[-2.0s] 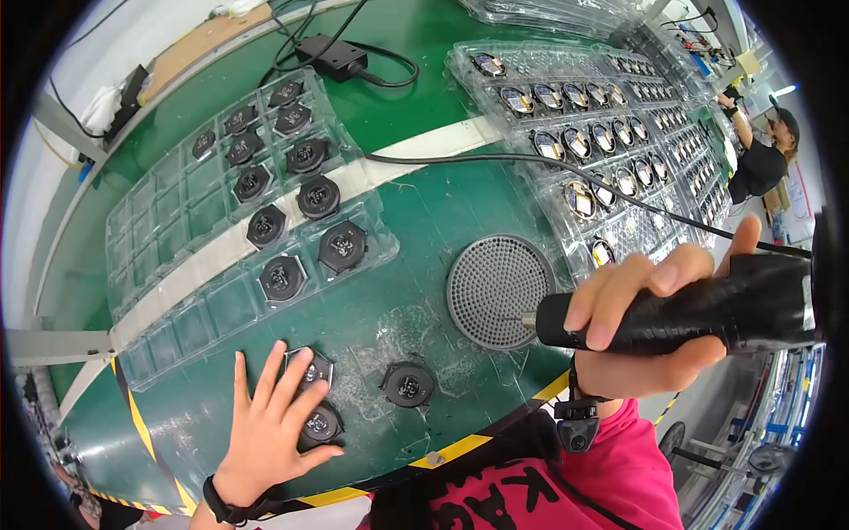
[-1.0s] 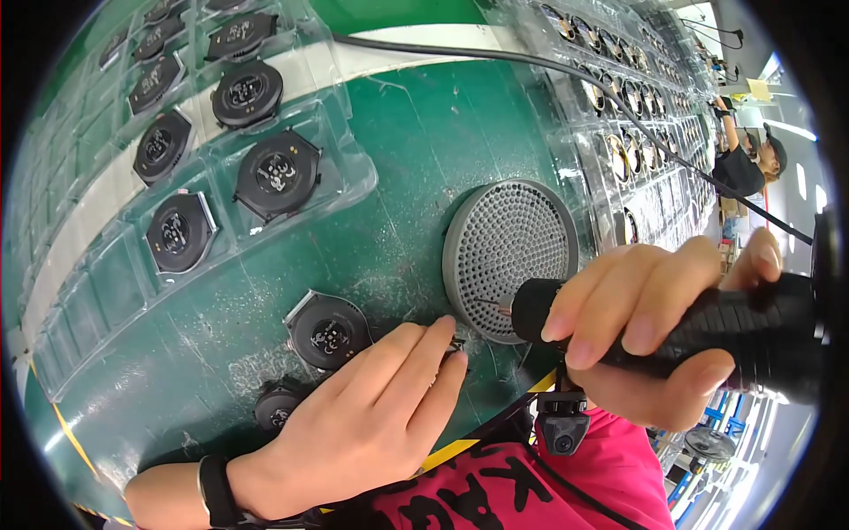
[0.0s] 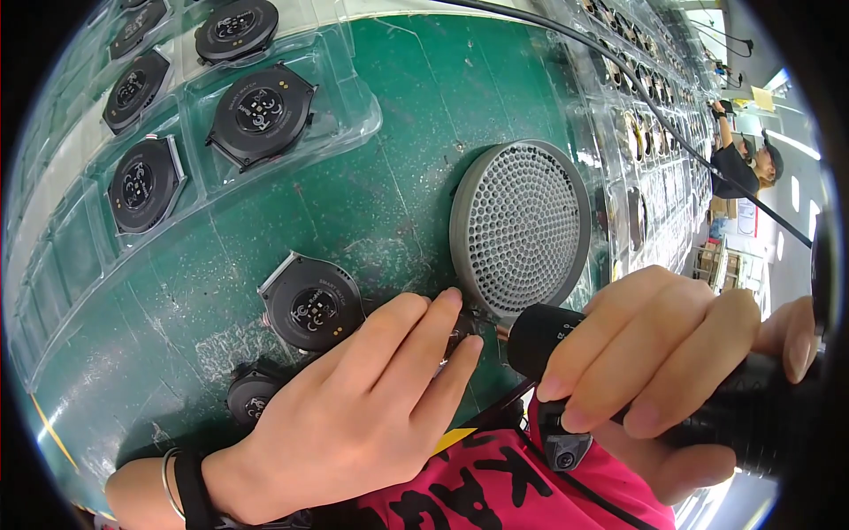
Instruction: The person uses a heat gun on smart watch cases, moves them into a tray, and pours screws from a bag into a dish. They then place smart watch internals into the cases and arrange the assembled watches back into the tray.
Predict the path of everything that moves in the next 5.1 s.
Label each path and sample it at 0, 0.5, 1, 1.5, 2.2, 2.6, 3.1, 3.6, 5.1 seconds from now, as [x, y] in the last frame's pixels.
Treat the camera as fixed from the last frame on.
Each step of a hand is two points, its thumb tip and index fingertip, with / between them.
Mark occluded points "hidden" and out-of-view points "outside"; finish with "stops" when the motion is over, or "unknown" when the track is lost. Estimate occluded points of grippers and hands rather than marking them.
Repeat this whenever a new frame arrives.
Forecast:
black electric screwdriver: [663, 382] [672, 306] [672, 351] [632, 380] [662, 317] [653, 362] [669, 346] [667, 328] [678, 329]
black smart watch case: [444, 338] [438, 333] [441, 333] [436, 338] [442, 338] [440, 336] [443, 334] [440, 333] [406, 306]
left hand: [416, 391]/[457, 346] [406, 390]/[450, 329] [411, 388]/[442, 334] [417, 388]/[449, 343] [424, 386]/[453, 346] [422, 384]/[444, 344] [426, 388]/[446, 343] [404, 383]/[435, 335] [416, 438]/[443, 410]
right hand: [776, 428]/[797, 271] [778, 398]/[803, 214] [756, 431]/[754, 318] [734, 468]/[761, 319] [764, 429]/[787, 285] [714, 459]/[703, 359] [757, 447]/[802, 257] [743, 436]/[792, 264] unknown

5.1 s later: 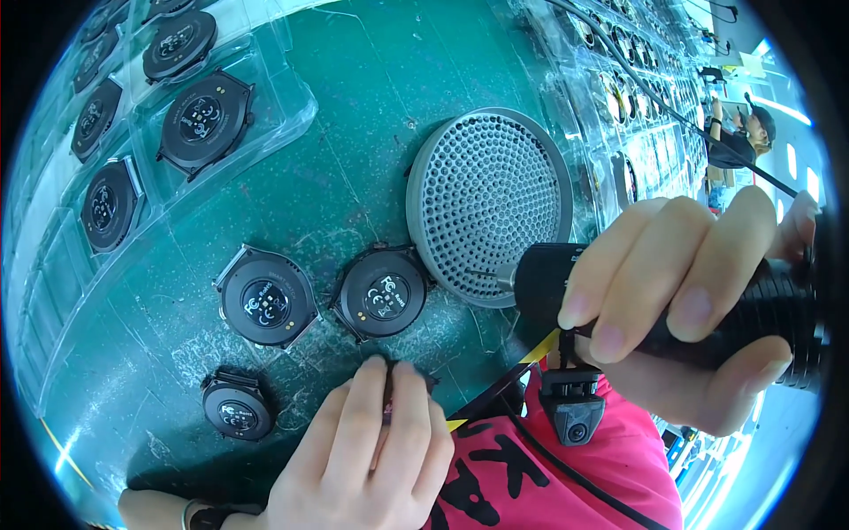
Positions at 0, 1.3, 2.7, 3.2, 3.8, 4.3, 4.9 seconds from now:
black electric screwdriver: [670, 305] [685, 326] [680, 339] [656, 373] [709, 333] [697, 295] hidden
silver-edged smart watch case: [265, 299] [265, 299] [421, 319] [424, 320] [424, 309] [416, 314] [424, 313]
left hand: [401, 430]/[426, 400] [394, 368]/[398, 303] [412, 364]/[422, 323] [413, 363]/[413, 328] [414, 372]/[430, 326] [399, 373]/[425, 310] [408, 366]/[434, 317]

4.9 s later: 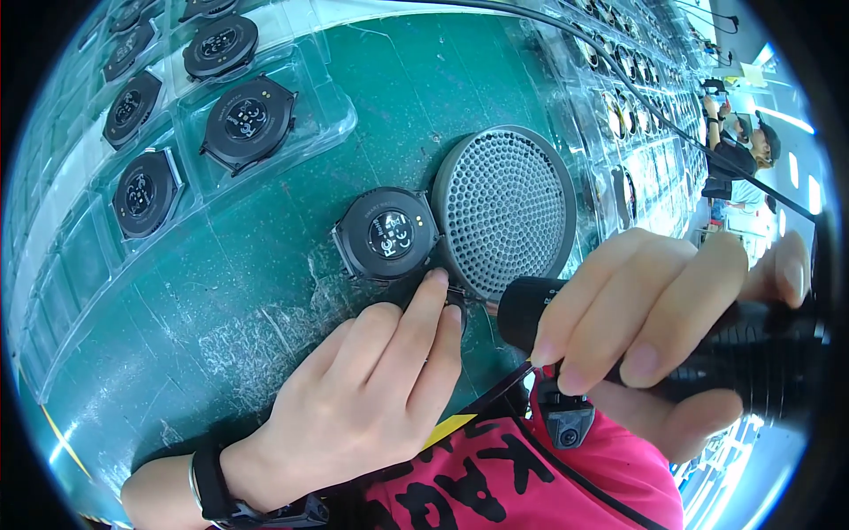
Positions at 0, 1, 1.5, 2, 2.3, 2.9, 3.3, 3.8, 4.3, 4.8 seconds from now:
black electric screwdriver: hidden hidden [670, 333] [644, 375] [688, 287] [687, 298] [675, 307] [668, 340] [680, 336] [718, 263]
silver-edged smart watch case: [432, 315] [425, 323] [433, 321] [433, 324] [428, 327] [422, 326] [425, 322] [428, 318] [428, 317] [370, 234]
left hand: [417, 364]/[443, 317] [420, 360]/[429, 327] [419, 366]/[446, 324] [421, 362]/[430, 331] [417, 368]/[447, 326] [405, 360]/[423, 319] [419, 361]/[422, 317] [416, 368]/[430, 316] [405, 361]/[437, 317] [344, 382]/[338, 306]

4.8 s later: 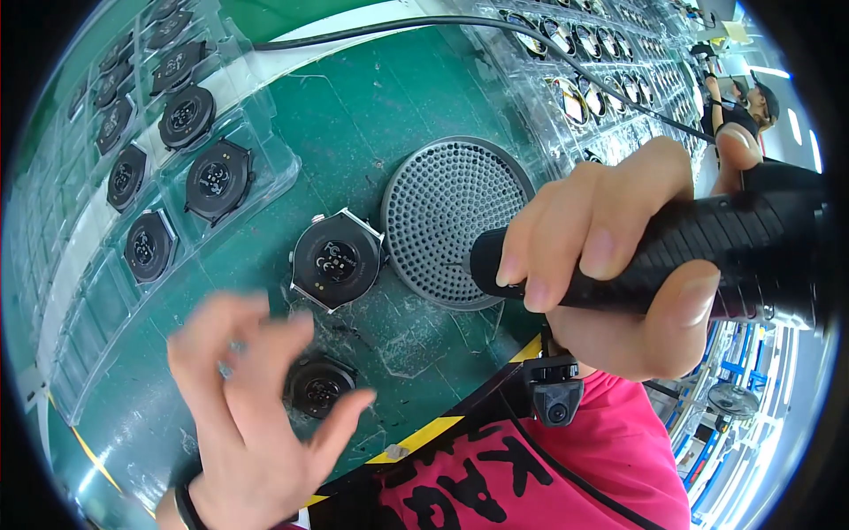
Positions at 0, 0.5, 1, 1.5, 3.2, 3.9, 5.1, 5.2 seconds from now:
black electric screwdriver: [657, 258] [644, 283] [615, 345] [607, 371] [571, 387] [629, 270] [620, 286] [628, 259]
black smart watch case: [321, 388] [402, 343] [408, 340] [412, 338] [398, 337] [392, 339] stops
left hand: [324, 394]/[293, 332] [388, 385]/[401, 345] [395, 387]/[412, 345] [397, 386]/[409, 345] [391, 381]/[391, 341] [392, 380]/[404, 341] [384, 369]/[389, 331] [386, 374]/[390, 330]
right hand: [688, 487]/[802, 238] [647, 517]/[792, 270] outside/[792, 305] [666, 479]/[771, 154] [616, 525]/[805, 251] [739, 316]/[724, 48] [745, 384]/[765, 105] [766, 307]/[747, 87]

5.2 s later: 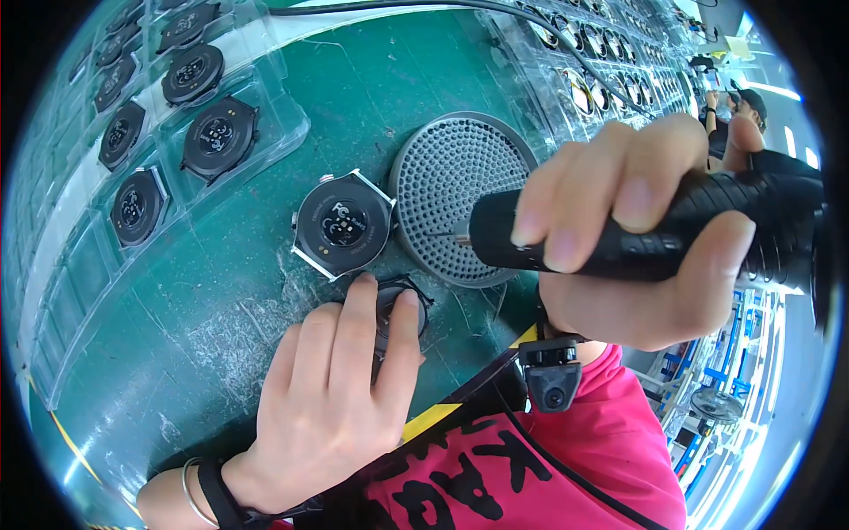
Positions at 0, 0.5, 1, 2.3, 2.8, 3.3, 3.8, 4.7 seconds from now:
black electric screwdriver: [650, 228] [648, 243] [646, 293] [690, 297] [657, 397] [701, 284] [734, 153] [519, 65]
black smart watch case: [394, 310] [391, 307] [388, 304] [392, 310] [394, 306] [384, 302] [345, 305] [268, 311]
silver-edged smart watch case: [344, 224] [344, 224] [344, 224] [344, 224] [344, 224] [344, 224] [294, 264] [216, 338]
left hand: [387, 353]/[396, 304] [381, 353]/[390, 292] [373, 355]/[391, 293] [382, 358]/[389, 322] [397, 356]/[392, 325] [402, 357]/[408, 320] [376, 269]/[403, 178] [249, 381]/[222, 321]
right hand: [775, 269]/[752, 86] [758, 293]/[742, 52] [756, 353]/[758, 118] [744, 409]/[755, 96] unknown

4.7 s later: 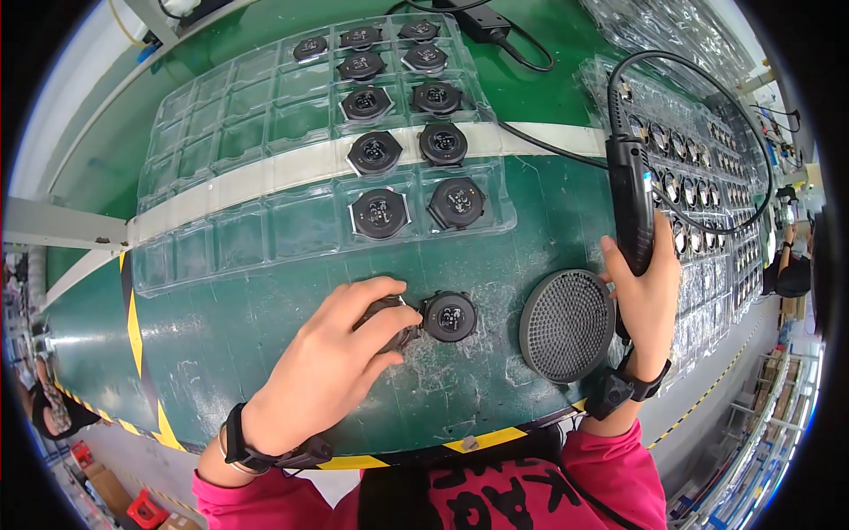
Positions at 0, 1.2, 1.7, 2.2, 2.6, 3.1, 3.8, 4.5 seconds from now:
black electric screwdriver: [631, 212] [603, 226] [608, 237] [609, 237] [606, 234] [591, 224] [728, 322] [647, 381]
silver-edged smart watch case: [387, 323] [399, 347] [402, 351] [402, 348] [399, 326] stops
silver-edged smart watch case: [366, 102] [366, 102] [366, 102] [366, 102] [366, 102] [371, 105] [486, 376] [497, 368]
left hand: [394, 362]/[414, 313] [400, 369]/[427, 321] [405, 376]/[436, 347] [410, 377]/[427, 354] [409, 350]/[426, 328] [368, 127]/[352, 104] [474, 394]/[508, 368] [474, 419]/[494, 386]
right hand: [608, 241]/[640, 212] [599, 260]/[629, 206] [601, 270]/[628, 217] [601, 270]/[628, 217] [599, 265]/[626, 214] [589, 260]/[617, 213] [722, 342]/[733, 240] [633, 469]/[705, 309]

